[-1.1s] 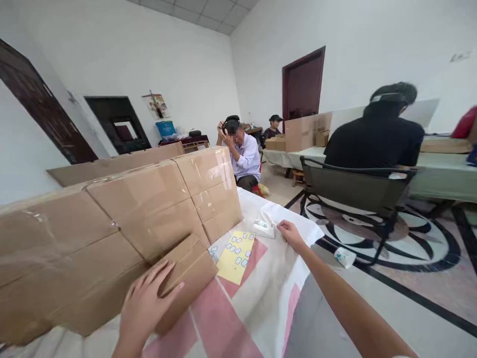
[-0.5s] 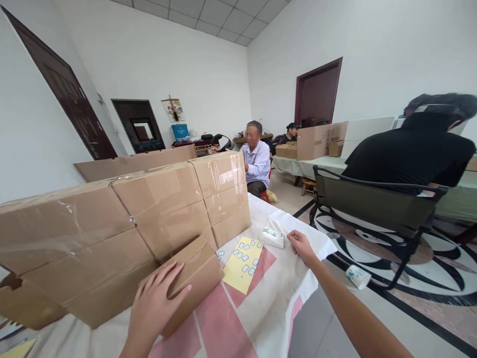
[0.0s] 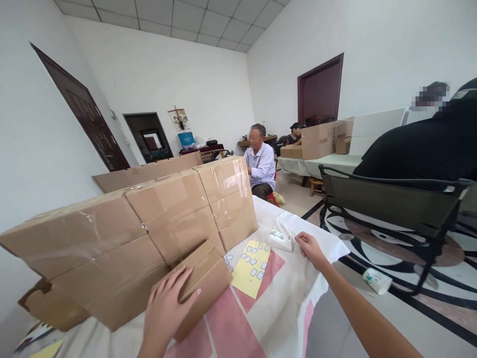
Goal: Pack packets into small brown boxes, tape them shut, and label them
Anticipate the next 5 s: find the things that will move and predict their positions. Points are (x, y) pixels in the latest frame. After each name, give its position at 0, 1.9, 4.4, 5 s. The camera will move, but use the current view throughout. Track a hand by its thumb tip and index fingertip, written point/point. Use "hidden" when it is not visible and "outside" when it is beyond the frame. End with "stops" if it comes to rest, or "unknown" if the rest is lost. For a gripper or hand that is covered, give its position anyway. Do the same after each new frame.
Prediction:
right hand: (295, 237)/(298, 241) (292, 240)/(292, 240) (290, 246)/(289, 234) (292, 247)/(286, 233)

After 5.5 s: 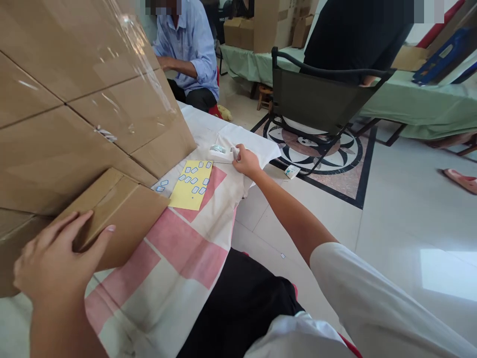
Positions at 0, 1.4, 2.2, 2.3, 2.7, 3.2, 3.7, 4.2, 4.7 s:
left hand: (107, 222)/(85, 209) (227, 156)/(230, 160) (226, 156)/(230, 159) (224, 154)/(230, 159) (224, 152)/(230, 160) (224, 154)/(229, 161) (225, 155)/(227, 154) (233, 160)/(233, 147) (232, 160)/(230, 147)
right hand: (236, 161)/(235, 147) (242, 155)/(241, 157) (242, 152)/(242, 156) (240, 149)/(242, 156) (241, 142)/(238, 158) (235, 145)/(239, 155) (234, 149)/(241, 157) stops

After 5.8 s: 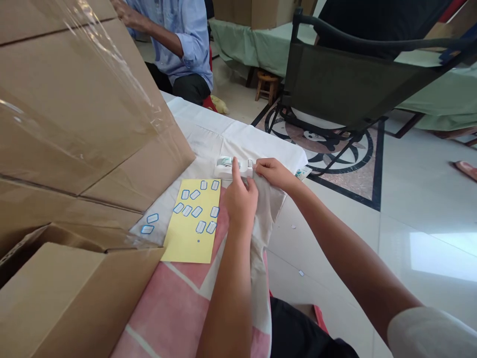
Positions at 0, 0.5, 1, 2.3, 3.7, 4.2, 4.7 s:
small brown cardboard box: (75, 293) (75, 293) (75, 293) (75, 293) (75, 293) (75, 293) outside
piece of clear tape: hidden (253, 169) (252, 167) (286, 175) outside hidden hidden
left hand: (247, 179)/(233, 159) (246, 179)/(232, 159) (243, 181)/(230, 161) (241, 179)/(236, 160) outside unknown
right hand: (253, 166)/(263, 174) (252, 170)/(262, 174) (250, 171)/(263, 172) (282, 181)/(296, 185) outside outside/(17, 246) outside

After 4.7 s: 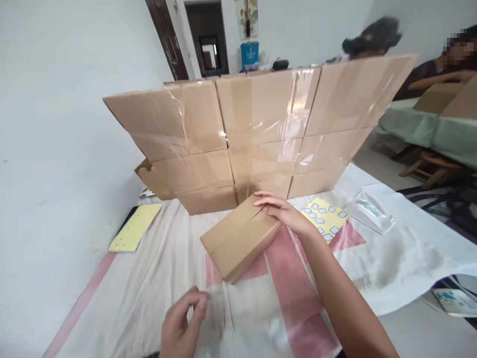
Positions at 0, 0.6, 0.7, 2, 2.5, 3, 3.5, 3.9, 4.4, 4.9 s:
piece of clear tape: hidden (240, 238) (241, 238) (244, 230) (244, 224) (243, 227) (244, 231) (243, 230) (243, 230) (242, 224)
right hand: (265, 212)/(255, 208) (272, 222)/(264, 223) stops

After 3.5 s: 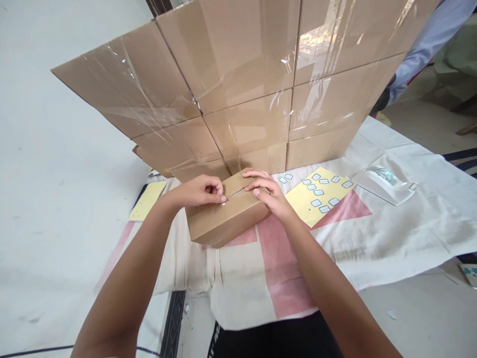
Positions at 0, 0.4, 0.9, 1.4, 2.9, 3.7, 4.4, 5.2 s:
left hand: (229, 201)/(217, 199) (228, 203)/(217, 199) (227, 203)/(217, 199) (229, 196)/(219, 189) (227, 198)/(223, 190) (227, 204)/(224, 191) stops
right hand: (251, 190)/(246, 193) (251, 190)/(246, 194) (251, 189)/(247, 193) (250, 190)/(247, 193) (252, 191)/(247, 178) (274, 183)/(256, 168) (271, 176)/(257, 182) (263, 180)/(258, 187)

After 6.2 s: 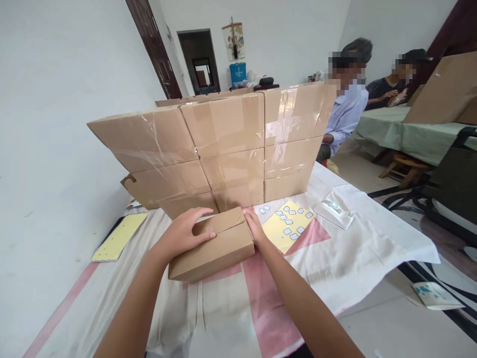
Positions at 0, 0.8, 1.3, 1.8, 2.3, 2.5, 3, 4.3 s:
small brown cardboard box: (212, 246) (211, 243) (213, 243) (213, 242) (215, 236) (217, 236) (215, 237) (214, 238)
left hand: (214, 232)/(213, 212) (208, 256)/(207, 232) (204, 247)/(203, 230) (201, 242)/(199, 231) (203, 237)/(204, 229) (205, 237)/(206, 227) (200, 231)/(205, 233) (215, 250)/(215, 235)
right hand: (243, 210)/(238, 216) (241, 211)/(235, 217) (240, 211)/(235, 217) (240, 211)/(238, 218) (243, 216)/(242, 223) (239, 221)/(242, 227) (239, 220)/(243, 228) (239, 216)/(243, 226)

